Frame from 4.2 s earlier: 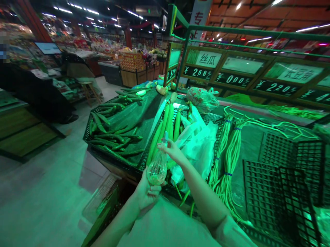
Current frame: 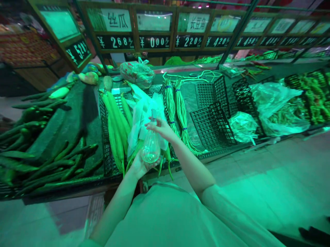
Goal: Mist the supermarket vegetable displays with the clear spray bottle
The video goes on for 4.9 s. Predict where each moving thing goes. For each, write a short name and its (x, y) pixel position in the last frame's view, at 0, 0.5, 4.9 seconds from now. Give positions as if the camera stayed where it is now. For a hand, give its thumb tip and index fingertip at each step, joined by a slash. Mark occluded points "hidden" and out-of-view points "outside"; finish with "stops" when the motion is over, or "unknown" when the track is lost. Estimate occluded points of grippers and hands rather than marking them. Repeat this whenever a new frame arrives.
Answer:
clear spray bottle: (151, 144) (156, 155) (180, 157)
left hand: (145, 150)/(158, 153) (150, 157)/(164, 164) unknown
right hand: (150, 127)/(149, 120) (155, 137)/(154, 128) (188, 134)/(185, 132)

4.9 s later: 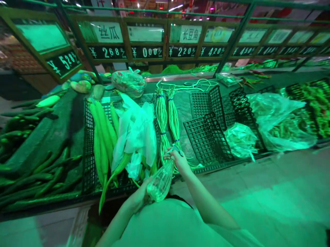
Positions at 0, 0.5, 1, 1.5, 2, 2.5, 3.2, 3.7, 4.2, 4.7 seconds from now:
clear spray bottle: (161, 180) (179, 164) (179, 153) (177, 139) (176, 127) (171, 117) (184, 122) (195, 141) (204, 158) (212, 174)
right hand: (172, 152)/(170, 150) (182, 141)/(180, 139) (179, 131)/(176, 128) (177, 120)/(175, 118) (175, 111)/(173, 110) (174, 101)/(173, 100) (187, 106)/(185, 105) (193, 122)/(191, 121) (198, 138)/(195, 137) (203, 151)/(200, 151)

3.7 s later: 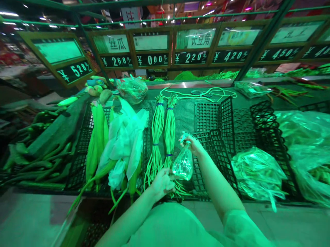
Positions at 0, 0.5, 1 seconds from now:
clear spray bottle: (184, 162) (191, 187) (193, 212)
left hand: (168, 169)/(176, 171) (186, 199)/(193, 200) (188, 231)/(196, 235)
right hand: (186, 139)/(183, 136) (190, 159)/(186, 157) (191, 178)/(186, 177)

